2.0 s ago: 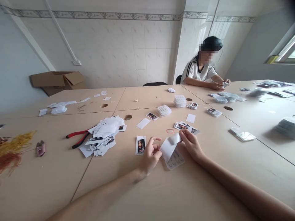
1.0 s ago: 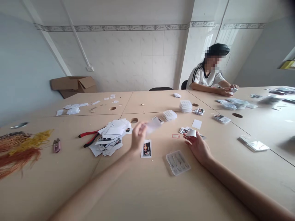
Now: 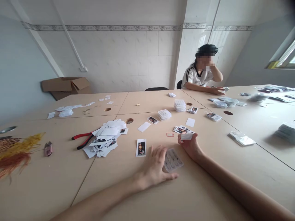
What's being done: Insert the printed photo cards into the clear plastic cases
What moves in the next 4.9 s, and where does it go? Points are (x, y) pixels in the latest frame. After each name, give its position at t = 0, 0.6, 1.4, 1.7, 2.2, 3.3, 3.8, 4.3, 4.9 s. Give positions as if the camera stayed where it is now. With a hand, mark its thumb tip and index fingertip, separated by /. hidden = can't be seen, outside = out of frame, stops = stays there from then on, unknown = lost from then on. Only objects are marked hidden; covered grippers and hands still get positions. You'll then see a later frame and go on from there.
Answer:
clear plastic case: (172, 160) (175, 157) (167, 153) (166, 151) (168, 153) (168, 155) (168, 154) (171, 157) (171, 158)
printed photo sticker card: (186, 136) (188, 139) (172, 150) (167, 152) (168, 151) (170, 153) (175, 150) (174, 153) (173, 153)
left hand: (177, 172)/(173, 148) (172, 167)/(169, 157) (167, 162)/(167, 148) (168, 161)/(171, 148) (170, 163)/(172, 146) (173, 166)/(171, 147) (171, 164)/(167, 142) (173, 163)/(173, 144) (172, 157)/(175, 145)
right hand: (196, 133)/(183, 136) (199, 136)/(184, 142) (186, 138)/(173, 153) (170, 153)/(171, 154) (169, 153)/(170, 148) (170, 153)/(175, 148) (172, 149)/(175, 150) (172, 151)/(172, 153) (173, 151)/(171, 155)

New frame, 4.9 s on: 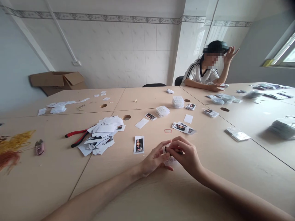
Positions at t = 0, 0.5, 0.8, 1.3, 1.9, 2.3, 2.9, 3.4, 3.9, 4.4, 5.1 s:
printed photo sticker card: (171, 150) (172, 150) (171, 150) (172, 150) (171, 150) (172, 150) (171, 151) (169, 152) (167, 152) stops
left hand: (171, 154)/(174, 141) (170, 153)/(174, 142) (170, 153)/(173, 142) (169, 152)/(173, 142) (169, 151)/(173, 143) (169, 152)/(174, 142) (168, 150)/(173, 143) (165, 148)/(170, 143) (163, 147)/(168, 148) (161, 146)/(165, 148) (159, 145)/(164, 147)
right hand: (171, 148)/(170, 152) (171, 148)/(169, 150) (171, 148)/(169, 150) (171, 147)/(169, 150) (171, 147)/(169, 149) (170, 147)/(169, 149) (170, 148)/(168, 150) (169, 149)/(165, 150) (168, 151)/(165, 151) (169, 150)/(167, 147) (172, 147)/(172, 145)

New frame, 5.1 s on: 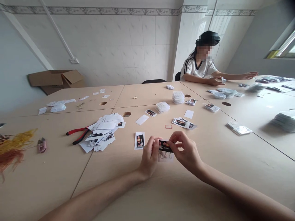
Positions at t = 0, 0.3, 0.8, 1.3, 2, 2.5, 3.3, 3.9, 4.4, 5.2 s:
clear plastic case: (166, 152) (166, 151) (165, 151) (166, 151) (166, 151) (165, 151) (164, 150) (167, 149) (168, 148) (170, 142)
printed photo sticker card: (166, 146) (165, 145) (165, 145) (165, 145) (165, 145) (165, 145) (164, 144) (167, 144) (168, 142) (166, 138)
left hand: (158, 140)/(163, 142) (158, 141)/(163, 141) (158, 141)/(163, 141) (159, 141)/(163, 142) (160, 142)/(164, 142) (159, 141)/(163, 141) (157, 140)/(161, 140) (159, 144)/(162, 142) (160, 145)/(163, 145) (165, 142)/(167, 136)
right hand: (171, 142)/(171, 140) (170, 142)/(172, 140) (170, 142)/(172, 141) (169, 142)/(173, 141) (170, 142)/(173, 141) (170, 141)/(173, 135) (167, 140)/(171, 148) (169, 140)/(168, 147) (167, 142)/(166, 145) (166, 145)/(168, 139)

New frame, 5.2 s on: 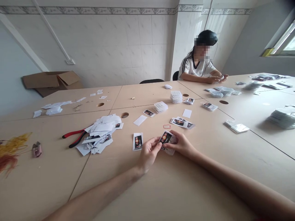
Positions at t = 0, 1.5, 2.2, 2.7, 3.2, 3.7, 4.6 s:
printed photo sticker card: (165, 139) (164, 140) (161, 143) (163, 143) (162, 143) (166, 144) (166, 145)
left hand: (164, 143)/(166, 136) (164, 144)/(164, 138) (161, 140)/(162, 139) (163, 140)/(162, 137) (159, 140)/(161, 138) (164, 144)/(162, 143) (166, 145)/(161, 145)
right hand: (165, 146)/(167, 140) (167, 141)/(169, 128) (164, 147)/(167, 135) (167, 144)/(168, 131) (163, 151)/(167, 129) (163, 149)/(169, 132) (164, 149)/(165, 129)

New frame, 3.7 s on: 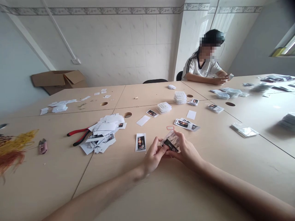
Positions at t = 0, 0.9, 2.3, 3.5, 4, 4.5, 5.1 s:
clear plastic case: (171, 142) (171, 142) (169, 138) (168, 146) stops
printed photo sticker card: (170, 146) (170, 147) (170, 143) (174, 147) (176, 146) (174, 152) (175, 150)
left hand: (168, 146)/(166, 145) (170, 147)/(165, 147) (171, 146)/(170, 142) (175, 154)/(173, 145) (174, 154)/(170, 144) (174, 156)/(172, 147) (174, 152)/(172, 144)
right hand: (166, 151)/(173, 134) (168, 151)/(169, 131) (174, 140)/(172, 128) (174, 142)/(170, 138) (168, 151)/(176, 147) (173, 144)/(180, 151) (174, 139)/(177, 147)

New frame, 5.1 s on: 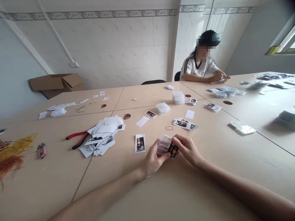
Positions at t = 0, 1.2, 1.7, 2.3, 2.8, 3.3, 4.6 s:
clear plastic case: (167, 147) (171, 154) (171, 157) (163, 153) (168, 146) (168, 144) (213, 108)
printed photo sticker card: (173, 150) (169, 149) (170, 150) (164, 146) (166, 141) (164, 142) (210, 106)
left hand: (172, 152)/(170, 145) (173, 151)/(175, 153) (166, 144)/(172, 152) (157, 140)/(161, 151) (167, 145)/(171, 142) (167, 145)/(171, 139) (166, 149)/(170, 147)
right hand: (173, 139)/(175, 147) (174, 147)/(168, 143) (171, 144)/(172, 148) (171, 145)/(164, 142) (171, 142)/(172, 138) (168, 152)/(167, 132) (199, 120)/(203, 110)

